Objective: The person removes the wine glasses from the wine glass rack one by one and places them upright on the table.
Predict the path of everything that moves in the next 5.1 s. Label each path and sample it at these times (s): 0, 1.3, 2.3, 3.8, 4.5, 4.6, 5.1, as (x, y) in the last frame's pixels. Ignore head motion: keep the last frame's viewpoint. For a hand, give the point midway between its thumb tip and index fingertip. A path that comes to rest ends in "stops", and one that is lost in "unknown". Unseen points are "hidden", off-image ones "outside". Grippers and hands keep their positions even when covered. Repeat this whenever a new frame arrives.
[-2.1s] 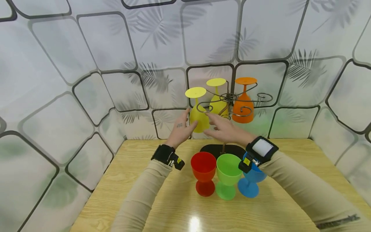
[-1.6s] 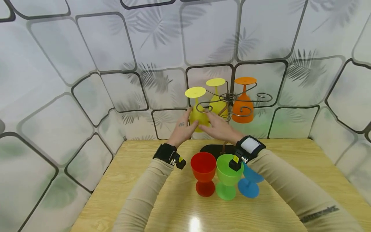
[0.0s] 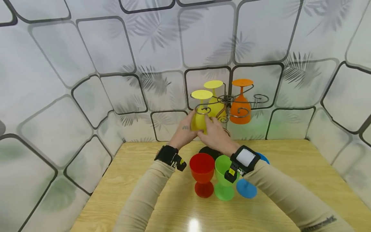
yellow plastic wine glass: (201, 117) (186, 125) (188, 141) (197, 146) (203, 172) (203, 175) (203, 186)
left hand: (200, 118) (188, 127) (187, 140) (178, 143) (185, 153) (186, 157) (191, 169)
right hand: (202, 121) (193, 130) (195, 139) (202, 149) (208, 169) (208, 173) (207, 184)

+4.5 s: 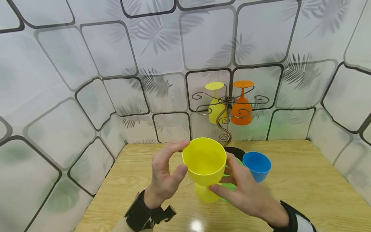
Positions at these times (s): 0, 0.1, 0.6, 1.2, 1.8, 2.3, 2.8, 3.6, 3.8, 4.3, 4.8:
yellow plastic wine glass: (205, 171) (205, 174) (205, 185) (208, 192) (208, 194) stops
left hand: (187, 153) (189, 156) (194, 169) (197, 175) (200, 177) (202, 180) (204, 179) (205, 179) (205, 177) (205, 152) (222, 132)
right hand: (210, 169) (210, 172) (209, 183) (210, 189) (210, 192) (211, 193) (210, 193) (219, 196) (232, 198) (262, 146) (256, 120)

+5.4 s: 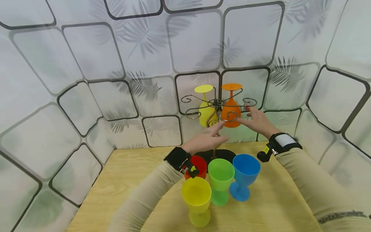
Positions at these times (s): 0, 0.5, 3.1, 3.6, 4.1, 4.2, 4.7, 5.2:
orange plastic wine glass: (231, 110) (231, 109) (233, 107) (240, 109) (247, 112) (248, 112) (255, 119) (258, 130)
left hand: (226, 128) (229, 123) (232, 117) unknown
right hand: (239, 112) (232, 106) (231, 104) (236, 109) (246, 107) (247, 109) (253, 115) (259, 126)

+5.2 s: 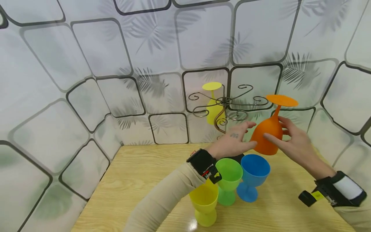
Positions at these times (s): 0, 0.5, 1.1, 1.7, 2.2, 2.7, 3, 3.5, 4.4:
orange plastic wine glass: (270, 130) (264, 144) (252, 155) (243, 158) (247, 165) (253, 175) (251, 180) (249, 192) (235, 204)
left hand: (256, 133) (257, 145) (248, 156) (239, 155) (238, 159) (240, 163) (245, 168) (246, 179) (236, 192)
right hand: (270, 126) (264, 139) (254, 149) (252, 166) (243, 178) (248, 183) (254, 184) (252, 190) (234, 198)

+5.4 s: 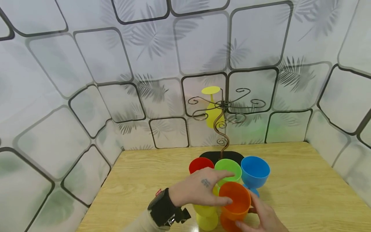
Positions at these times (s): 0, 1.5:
left hand: (232, 186) (206, 112)
right hand: (235, 201) (239, 174)

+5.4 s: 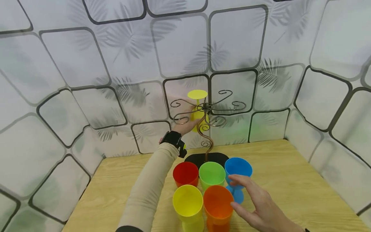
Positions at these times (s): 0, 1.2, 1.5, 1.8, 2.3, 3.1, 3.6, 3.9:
yellow plastic wine glass: (199, 115) (179, 120) (176, 121) (171, 125) (167, 134) (189, 153) (200, 168) (203, 174)
left hand: (200, 115) (179, 115) (175, 117) (170, 121) (166, 130) (187, 147) (199, 156) (204, 159)
right hand: (230, 189) (224, 190) (222, 190) (221, 189) (217, 188) (205, 176) (211, 172) (210, 174)

